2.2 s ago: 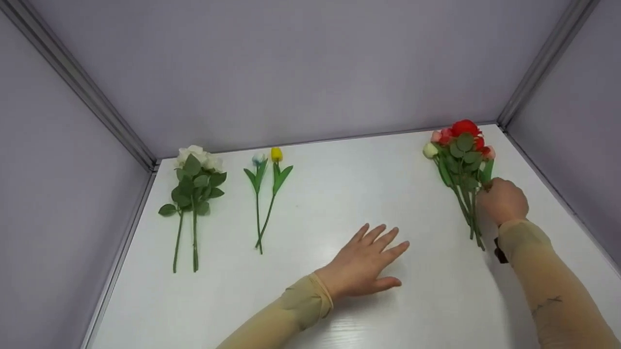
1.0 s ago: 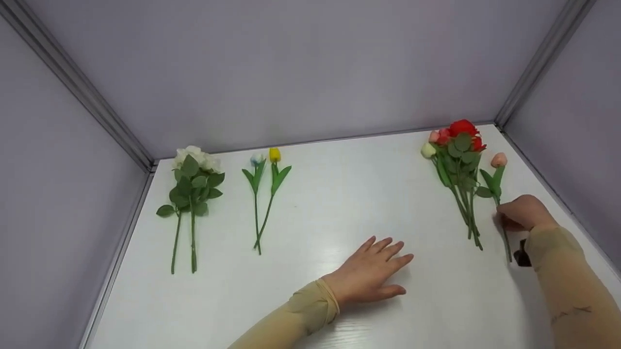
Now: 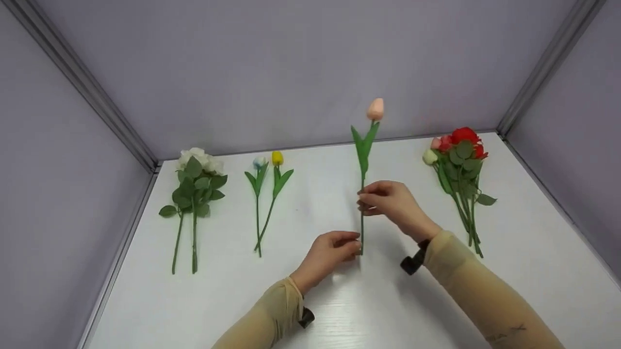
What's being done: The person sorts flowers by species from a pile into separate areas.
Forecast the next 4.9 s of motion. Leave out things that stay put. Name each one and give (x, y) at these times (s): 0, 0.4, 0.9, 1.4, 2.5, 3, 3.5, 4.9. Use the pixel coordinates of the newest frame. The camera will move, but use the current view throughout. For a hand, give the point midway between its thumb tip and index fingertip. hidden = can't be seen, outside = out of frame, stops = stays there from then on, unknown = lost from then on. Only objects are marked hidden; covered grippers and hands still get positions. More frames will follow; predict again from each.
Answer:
pink tulip with two leaves: (383, 188) (333, 180) (332, 184) (319, 190) (270, 196) stops
red rose with leafy stem: (468, 176) (468, 176) (468, 176) (468, 176) (468, 176) (468, 176) (468, 177) (433, 163)
left hand: (362, 239) (339, 240) (336, 244) (321, 237) (277, 224) (340, 235) (405, 273) (386, 249)

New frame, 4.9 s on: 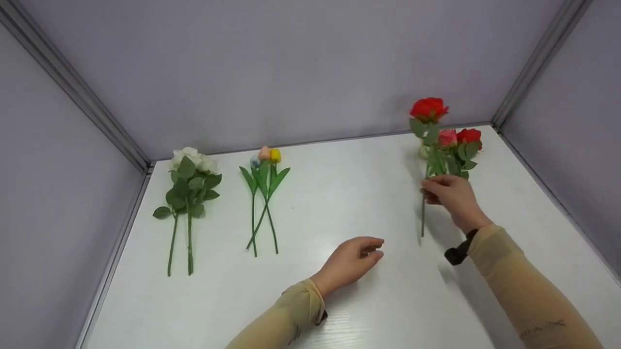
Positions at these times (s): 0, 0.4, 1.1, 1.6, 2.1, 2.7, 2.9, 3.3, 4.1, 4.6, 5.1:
red rose with leafy stem: (428, 158) (362, 159) (355, 163) (343, 169) (238, 172) (207, 198) (208, 198) stops
left hand: (383, 245) (362, 233) (355, 238) (339, 230) (229, 227) (193, 243) (194, 243) (195, 244) (307, 230) (392, 261) unknown
right hand: (422, 181) (359, 192) (349, 194) (336, 198) (316, 209) (286, 232) (284, 235) (291, 236) (385, 187) (463, 188) (468, 195)

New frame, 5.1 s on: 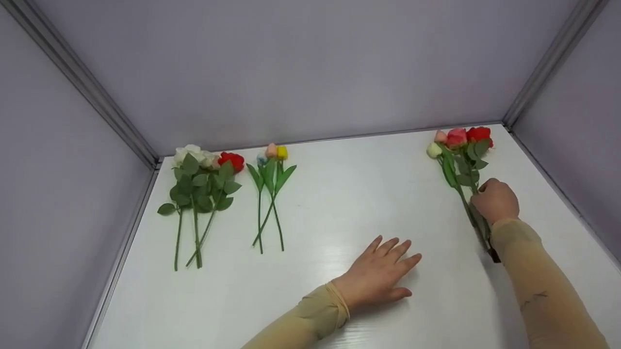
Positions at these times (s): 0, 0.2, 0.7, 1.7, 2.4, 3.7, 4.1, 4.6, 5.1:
red rose with few leaves: (474, 176) (481, 177) (492, 176) (363, 169) (349, 174) (216, 189) stops
right hand: (478, 195) (485, 199) (486, 188) (361, 204) (344, 199) (283, 237) (297, 231) (362, 194) (452, 178)

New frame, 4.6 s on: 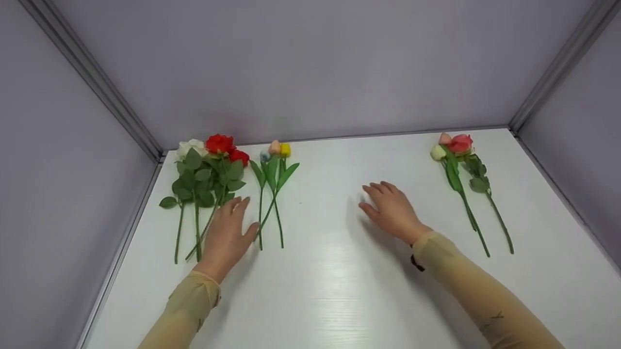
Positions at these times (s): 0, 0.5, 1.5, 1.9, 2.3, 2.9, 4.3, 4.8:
pink rose: (483, 184) (483, 184) (483, 186) (485, 186) (489, 187) (437, 155) (348, 170) (241, 161)
left hand: (257, 210) (351, 240) (419, 275) (418, 276) (415, 273) (387, 238) (346, 240) (243, 222)
right hand: (363, 195) (455, 182) (497, 204) (500, 210) (500, 209) (434, 179) (343, 195) (313, 205)

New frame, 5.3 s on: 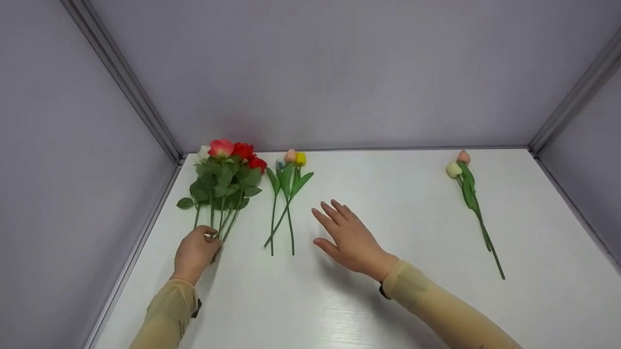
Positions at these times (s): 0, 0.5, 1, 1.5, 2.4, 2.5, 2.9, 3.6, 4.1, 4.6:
pink tulip with one leaf: (474, 197) (474, 197) (474, 197) (474, 197) (474, 195) (475, 196) (486, 196) (424, 170) (388, 180) (392, 191)
left hand: (222, 235) (223, 233) (294, 222) (403, 277) unknown
right hand: (316, 223) (325, 222) (367, 210) (461, 199) (480, 213) (481, 214) (486, 211) (412, 197) (381, 210) (387, 195)

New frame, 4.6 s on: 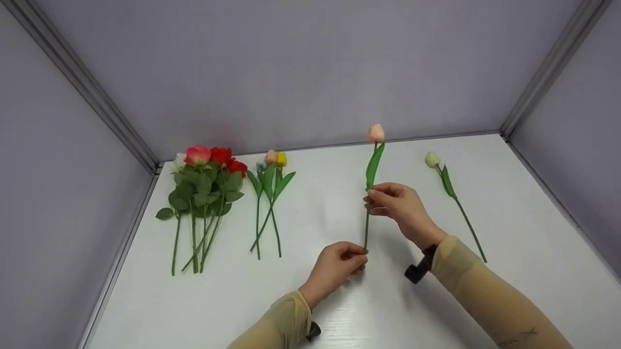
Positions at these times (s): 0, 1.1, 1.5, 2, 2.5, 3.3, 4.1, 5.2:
pink tulip with one leaf: (370, 189) (330, 194) (276, 197) (274, 203) (283, 205) (290, 207) stops
white tulip: (456, 199) (456, 199) (456, 199) (456, 199) (456, 199) (456, 199) (454, 199) (398, 182)
left hand: (366, 253) (325, 235) (277, 230) (272, 228) (274, 228) (363, 250) (408, 290) (363, 248)
right hand: (368, 191) (336, 196) (317, 205) (307, 215) (332, 210) (453, 190) (461, 204) (397, 182)

